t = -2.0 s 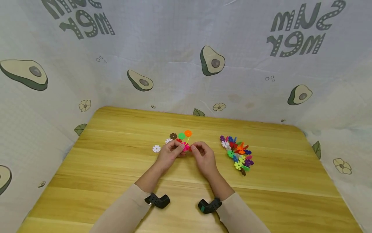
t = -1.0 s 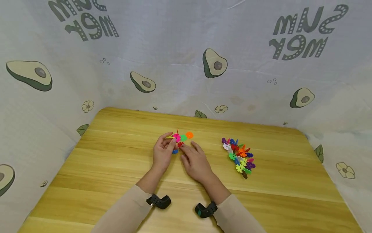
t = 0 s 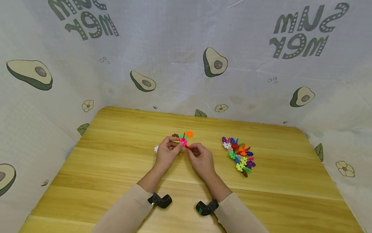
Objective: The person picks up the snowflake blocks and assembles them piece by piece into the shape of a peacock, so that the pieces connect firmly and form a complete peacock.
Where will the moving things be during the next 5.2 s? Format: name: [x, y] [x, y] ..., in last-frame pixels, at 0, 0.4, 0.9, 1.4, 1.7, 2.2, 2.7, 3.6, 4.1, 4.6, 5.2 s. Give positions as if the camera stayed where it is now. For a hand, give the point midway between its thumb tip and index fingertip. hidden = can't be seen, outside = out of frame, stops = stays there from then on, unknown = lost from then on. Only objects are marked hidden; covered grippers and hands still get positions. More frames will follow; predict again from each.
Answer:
small pink, red and yellow block cluster: [183, 142] [185, 142] [169, 136] [173, 139] [174, 141] [177, 142] [180, 145] [178, 143] stops
red snowflake block: [188, 148] [190, 148] [175, 139] [179, 138] [180, 139] [182, 140] [184, 142] [182, 142] [182, 143] [178, 140] [181, 141]
blue snowflake block: hidden hidden [178, 154] [184, 154] [185, 151] [190, 147] [190, 146] [190, 144] [189, 145] [189, 147] hidden
left hand: [188, 143] [190, 144] [175, 136] [180, 142] [183, 143] [186, 145] [188, 147] [187, 143] [188, 144] [184, 142] [185, 142]
right hand: [194, 150] [194, 149] [184, 156] [191, 155] [192, 154] [195, 149] [196, 148] [197, 146] [195, 148] [194, 149] [201, 140]

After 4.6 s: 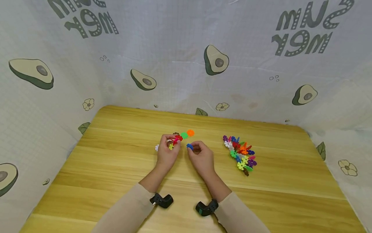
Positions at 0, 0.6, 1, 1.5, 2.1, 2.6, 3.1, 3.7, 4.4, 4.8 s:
large multicolored snowflake block assembly: [241, 153] [241, 153] [241, 153] [241, 153] [241, 153] [241, 153] [241, 153] [236, 148] [226, 149] [225, 148]
small pink, red and yellow block cluster: [175, 140] [177, 141] [177, 141] [177, 141] [176, 141] [180, 141] [181, 147] [183, 149] stops
red snowflake block: [179, 138] [182, 139] [182, 139] [181, 138] [179, 139] [183, 138] [182, 143] [183, 144] stops
blue snowflake block: [190, 146] hidden hidden hidden hidden hidden [207, 152] stops
orange snowflake block: [191, 133] [195, 138] [197, 144] [188, 139] [185, 140] [189, 139] [189, 142] [190, 143] stops
right hand: [195, 147] [202, 138] [201, 144] [195, 140] [193, 144] [196, 141] [219, 141] [244, 151] [238, 150] [239, 148]

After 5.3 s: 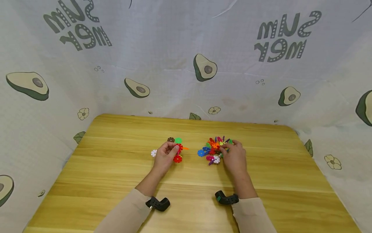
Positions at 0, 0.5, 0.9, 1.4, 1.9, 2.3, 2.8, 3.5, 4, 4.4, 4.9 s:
large multicolored snowflake block assembly: [217, 150] [210, 146] [207, 142] [196, 144] [195, 145] [194, 146] [192, 144] [213, 142] [228, 144] [230, 147] [230, 147]
small pink, red and yellow block cluster: [178, 153] [179, 153] [179, 153] [182, 154] [183, 155] [183, 155] [182, 155] [206, 148] [223, 144] [230, 145] [230, 145]
left hand: [185, 148] [184, 147] [185, 147] [186, 148] [188, 151] [189, 152] [187, 151] [189, 151] [187, 150] [181, 145] [168, 142]
right hand: [229, 149] [222, 146] [217, 143] [207, 146] [205, 148] [204, 148] [205, 143] [231, 139] [245, 140] [260, 137] [206, 152]

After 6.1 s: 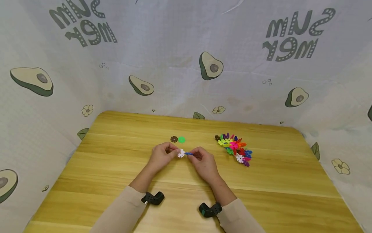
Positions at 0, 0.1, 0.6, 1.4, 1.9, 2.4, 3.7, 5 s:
blue snowflake block: [188, 153] [188, 154] [187, 153] [182, 143] [180, 142] [182, 145] [182, 142] [175, 144]
white snowflake block: [181, 153] [182, 154] [181, 153] [178, 145] [180, 147] [184, 150] [183, 147] [180, 146]
white snowflake block: hidden hidden hidden hidden [197, 159] [192, 152] [188, 147] [184, 141]
brown snowflake block: [174, 139] [174, 139] [174, 139] [174, 139] [174, 139] [174, 139] [174, 139] [187, 152]
left hand: [185, 151] [186, 152] [186, 151] [181, 141] [187, 146] [188, 151] [186, 146] [183, 144]
right hand: [195, 156] [194, 157] [193, 155] [200, 164] [202, 161] [198, 154] [193, 148] [193, 154]

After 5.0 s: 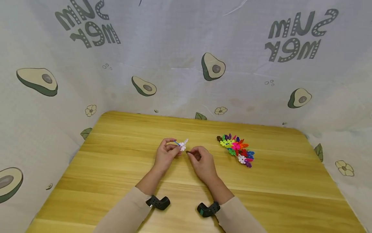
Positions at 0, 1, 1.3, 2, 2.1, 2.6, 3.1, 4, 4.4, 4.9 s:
blue snowflake block: [177, 144] [179, 149] [180, 150] [170, 147] [171, 143] [172, 146] [171, 148] [173, 151] [175, 152] [186, 158]
white snowflake block: [186, 141] [188, 142] [188, 143] [174, 138] [176, 136] [179, 139] [175, 141] [175, 143] [176, 145] [180, 152]
brown snowflake block: [189, 152] [190, 154] [190, 154] [182, 147] [183, 145] [184, 150] [183, 146] [184, 147] [185, 148] [189, 146]
green snowflake block: [184, 140] [184, 140] [184, 140] [199, 151] [199, 152] [193, 148] [188, 150] [190, 148] [189, 148] [193, 146]
left hand: [185, 144] [192, 150] [192, 150] [182, 144] [183, 143] [184, 143] [185, 145] [188, 148] [188, 149] [191, 146]
right hand: [195, 155] [196, 156] [196, 157] [207, 152] [206, 152] [200, 149] [195, 155] [195, 153] [195, 154] [199, 149]

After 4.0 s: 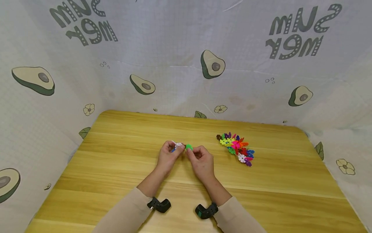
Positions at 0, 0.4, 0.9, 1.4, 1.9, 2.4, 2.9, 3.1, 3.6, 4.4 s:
large multicolored snowflake block assembly: [237, 147] [237, 147] [237, 147] [237, 147] [234, 145] [224, 147] [224, 147] [221, 145] [211, 140] [201, 146]
small pink, red and yellow block cluster: [236, 145] [236, 145] [236, 145] [236, 145] [235, 145] [234, 145] [233, 145] [232, 143] [223, 140] [212, 145]
blue snowflake block: [173, 150] [174, 151] [185, 157] [186, 156] [187, 157] [187, 157] [187, 157] [187, 157] [186, 156] hidden
white snowflake block: [178, 146] [179, 147] [185, 149] [182, 152] stops
white snowflake block: [174, 142] [175, 144] [179, 151] [179, 158] [180, 159] [180, 159] [181, 159] [181, 159] [180, 158] [186, 158]
right hand: [195, 152] [194, 153] [199, 149] [207, 141] [248, 138] [239, 140] [236, 143] [234, 141] [226, 138] [215, 142]

